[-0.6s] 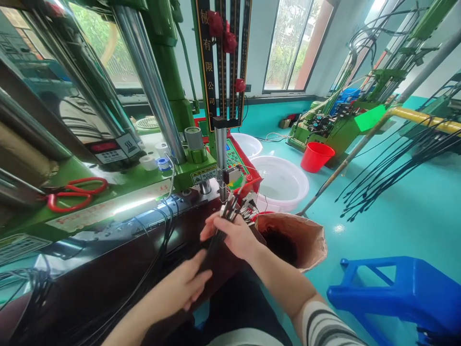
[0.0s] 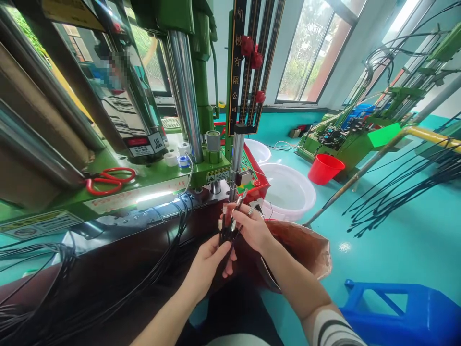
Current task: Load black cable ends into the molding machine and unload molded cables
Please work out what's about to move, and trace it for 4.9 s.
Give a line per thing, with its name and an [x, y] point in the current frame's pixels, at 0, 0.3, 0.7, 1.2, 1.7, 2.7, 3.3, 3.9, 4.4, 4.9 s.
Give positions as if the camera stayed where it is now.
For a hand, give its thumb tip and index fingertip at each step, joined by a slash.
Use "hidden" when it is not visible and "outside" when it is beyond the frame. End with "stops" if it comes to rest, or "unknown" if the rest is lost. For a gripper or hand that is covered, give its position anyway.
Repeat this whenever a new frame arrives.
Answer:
black cable bunch with metal plugs: [226, 236] [223, 232] [182, 216] [226, 235] [229, 244] [203, 252] [221, 245] [205, 239] [216, 243] [215, 242]
slotted metal fixture bar: hidden hidden hidden hidden hidden [215, 223] [226, 220] [226, 216] [225, 219] [218, 222]
left hand: [231, 241]/[232, 247] [231, 235]/[231, 240] [193, 208]/[193, 217] [227, 240]/[226, 253] [240, 238]/[240, 249] [216, 244]/[212, 251] [234, 244]/[228, 250] [209, 231]/[215, 237] [231, 242]/[225, 252] [229, 243]/[224, 251]
right hand: [233, 213]/[227, 208] [237, 214]/[237, 216] [247, 203]/[247, 212] [250, 188]/[239, 181] [220, 249]/[207, 226] [232, 234]/[223, 228] [238, 233]/[230, 226] [238, 234]/[233, 225] [238, 237]/[231, 229] [234, 242]/[227, 231]

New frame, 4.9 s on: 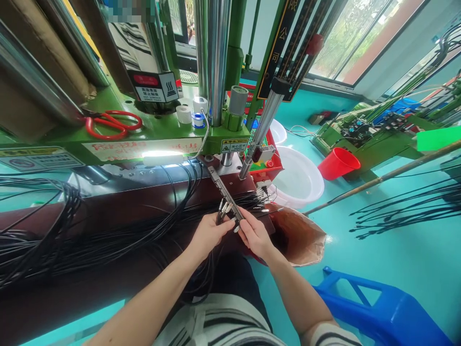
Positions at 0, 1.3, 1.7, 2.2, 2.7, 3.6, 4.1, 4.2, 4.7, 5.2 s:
black cable bunch with metal plugs: [222, 215] [203, 233] [211, 226] [211, 225] [215, 227] [217, 229] [215, 230] [214, 229] [217, 210] [185, 211]
slotted metal fixture bar: [227, 196] [225, 200] [224, 198] [221, 200] [224, 200] [222, 205] [218, 205] [217, 205] [221, 191] [175, 189]
left hand: [237, 219]/[230, 225] [205, 211]/[209, 213] [220, 207]/[219, 212] [220, 206]/[214, 215] [213, 200]/[208, 213] [205, 200]/[198, 221] [205, 199]/[192, 221] [207, 198]/[195, 219] [188, 243]/[195, 237] [87, 284]/[100, 280]
right hand: [241, 219]/[234, 206] [240, 219]/[232, 208] [239, 219]/[232, 209] [237, 222]/[230, 209] [240, 219]/[232, 209] [242, 222]/[231, 212] [238, 225]/[228, 214] [237, 225]/[228, 215] [237, 201]/[234, 197] [202, 181]/[196, 182]

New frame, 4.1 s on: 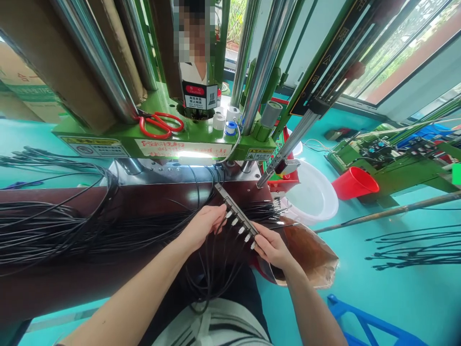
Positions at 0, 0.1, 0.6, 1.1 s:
black cable bunch with metal plugs: [232, 235] [231, 235] [234, 216] [202, 212]
slotted metal fixture bar: [238, 211] [237, 211] [241, 198] [196, 189]
left hand: [228, 204]/[214, 223] [230, 203]/[217, 221] [210, 244]/[216, 240] [119, 268]/[128, 266]
right hand: [255, 234]/[245, 222] [255, 234]/[245, 223] [256, 210]/[251, 205] [222, 184]/[216, 185]

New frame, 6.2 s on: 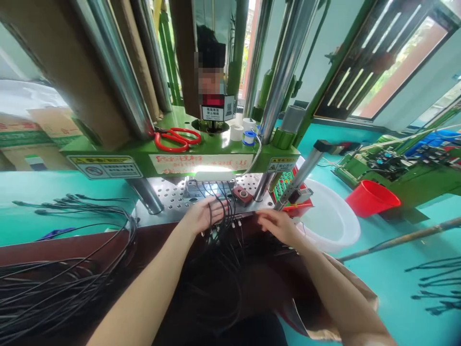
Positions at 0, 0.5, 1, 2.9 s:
black cable bunch with molded ends: [223, 205] [221, 205] [232, 213] [93, 214]
left hand: [217, 200]/[219, 198] [217, 196]/[218, 187] [227, 200]/[240, 200] [69, 207]/[77, 209]

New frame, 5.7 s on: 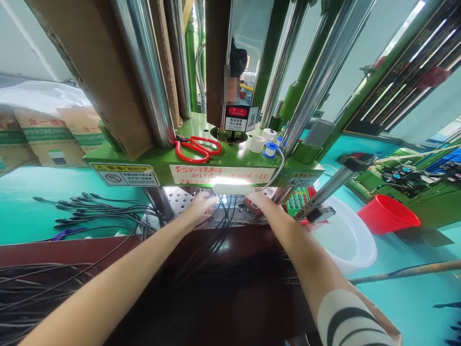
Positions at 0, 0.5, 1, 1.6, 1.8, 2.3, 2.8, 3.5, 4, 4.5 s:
black cable bunch with metal plugs: [225, 213] [221, 219] [221, 219] [235, 220] stops

